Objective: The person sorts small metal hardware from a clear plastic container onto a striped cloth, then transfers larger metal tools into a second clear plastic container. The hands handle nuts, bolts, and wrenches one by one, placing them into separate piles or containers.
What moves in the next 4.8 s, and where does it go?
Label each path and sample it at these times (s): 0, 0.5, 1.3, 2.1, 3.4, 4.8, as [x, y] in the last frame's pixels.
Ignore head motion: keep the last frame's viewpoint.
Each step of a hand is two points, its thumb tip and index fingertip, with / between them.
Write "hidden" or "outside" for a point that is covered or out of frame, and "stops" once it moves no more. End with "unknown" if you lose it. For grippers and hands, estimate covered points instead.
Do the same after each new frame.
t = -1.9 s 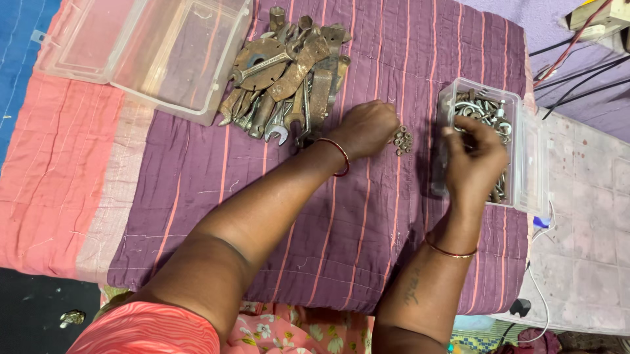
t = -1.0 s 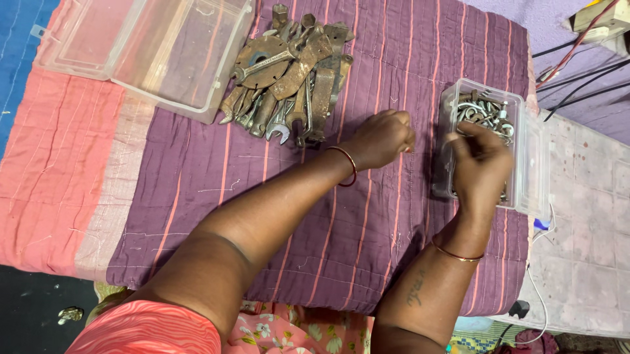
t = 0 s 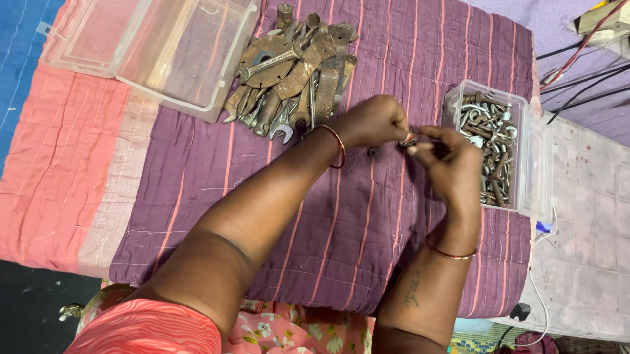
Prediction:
left hand: [411, 140]/[400, 139] [401, 147]/[389, 143] [374, 147]/[375, 150] [426, 163]/[416, 158] [386, 137]/[386, 127] [382, 137]/[375, 135]
right hand: [416, 147]/[424, 131] [448, 138]/[452, 131] [431, 144]/[434, 134] [474, 133]/[488, 125] [480, 131]/[506, 121] [443, 140]/[451, 127]

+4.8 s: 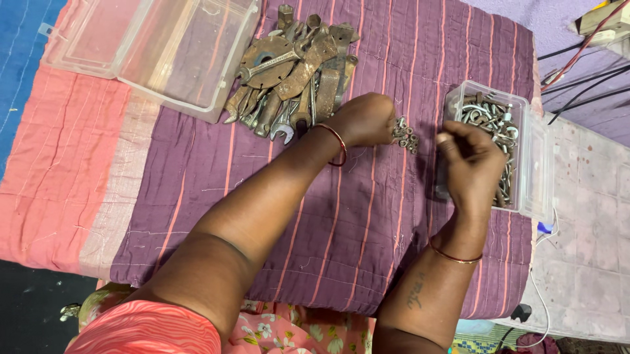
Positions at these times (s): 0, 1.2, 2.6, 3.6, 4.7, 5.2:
left hand: [379, 137]/[372, 135] [399, 129]/[406, 109] [365, 133]/[373, 125] [408, 126]/[417, 115] [372, 119]/[376, 119] [413, 119]/[410, 131]
right hand: [440, 139]/[448, 127] [449, 134]/[460, 123] [474, 127]/[478, 121] [437, 127]/[443, 119] [477, 126]/[480, 121] [408, 136]/[418, 120]

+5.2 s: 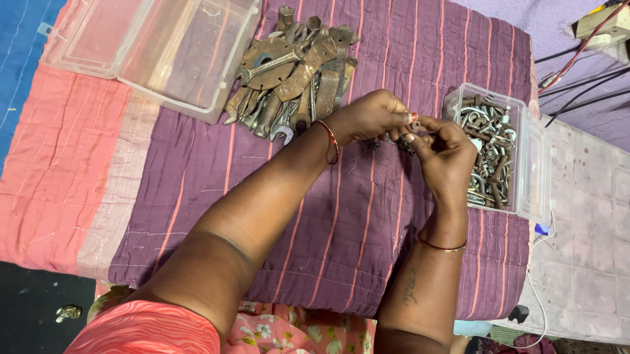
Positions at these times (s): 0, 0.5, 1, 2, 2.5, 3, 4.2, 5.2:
left hand: [413, 120]/[410, 131] [367, 128]/[373, 127] [402, 121]/[401, 129] [398, 128]/[401, 126] [370, 134]/[367, 138] [390, 132]/[392, 132] [383, 137]/[385, 139] [368, 148]/[366, 146]
right hand: [408, 136]/[418, 121] [498, 129]/[522, 124] [401, 140]/[409, 121] [409, 137]/[417, 121] [483, 129]/[496, 121] [412, 139]/[417, 125] [429, 136]/[433, 125] [457, 126]/[467, 116]

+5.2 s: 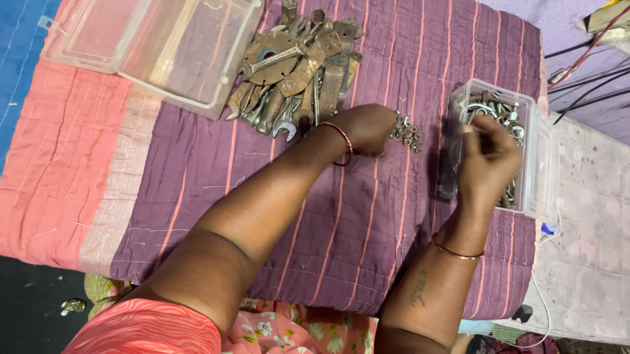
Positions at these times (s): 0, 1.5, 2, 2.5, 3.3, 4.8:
left hand: [373, 146]/[371, 143] [407, 112]/[408, 117] [396, 100]/[398, 101] [399, 117]/[398, 123] [382, 123]/[379, 125] [411, 122]/[409, 126]
right hand: [465, 126]/[476, 116] [425, 133]/[431, 119] [472, 122]/[481, 118] [437, 129]/[444, 118] [497, 133]/[518, 125] [420, 136]/[427, 123]

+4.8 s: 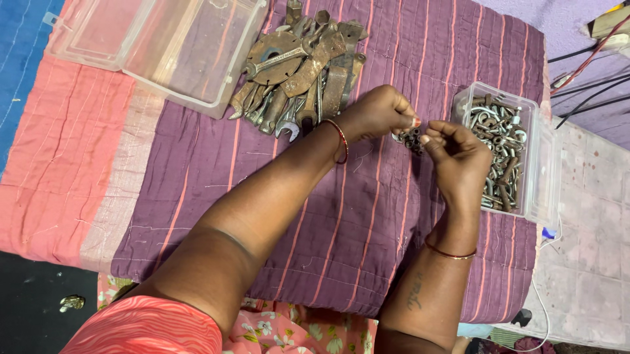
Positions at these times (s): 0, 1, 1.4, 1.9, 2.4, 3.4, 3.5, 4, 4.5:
small metal nut: hidden [423, 122] [446, 128] hidden hidden hidden hidden hidden hidden
left hand: [416, 124]/[414, 127] [420, 124]/[415, 127] [420, 118]/[418, 119] [399, 116]/[399, 120] [423, 119]/[426, 120] [417, 122]/[412, 125] [420, 124]/[417, 127] [392, 115]/[400, 118] [416, 122]/[418, 122]
right hand: [425, 138]/[432, 125] [435, 135]/[444, 120] [444, 131]/[454, 120] [462, 127]/[474, 117] [439, 130]/[449, 123] [423, 138]/[433, 123] [420, 139]/[430, 125] [512, 139]/[536, 133] [436, 135]/[445, 123]

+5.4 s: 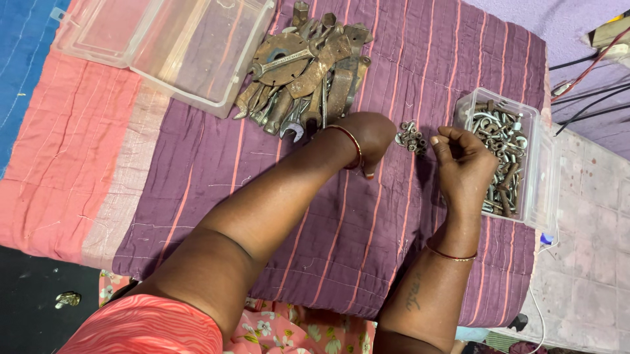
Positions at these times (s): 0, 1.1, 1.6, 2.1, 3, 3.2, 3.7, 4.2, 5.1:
left hand: [365, 176]/[367, 156] [402, 117]/[406, 121] [373, 134]/[377, 131] [420, 134]/[424, 118] [419, 135]/[423, 127] [424, 134]/[430, 117] [405, 129]/[405, 128] [413, 131]/[412, 133] [391, 124]/[390, 128]
right hand: [435, 139]/[443, 130] [435, 141]/[438, 132] [431, 141]/[435, 132] [420, 147]/[424, 131] [438, 145]/[446, 130] [427, 148]/[436, 128] [514, 143]/[541, 136] [437, 143]/[446, 129] [495, 135]/[503, 128]

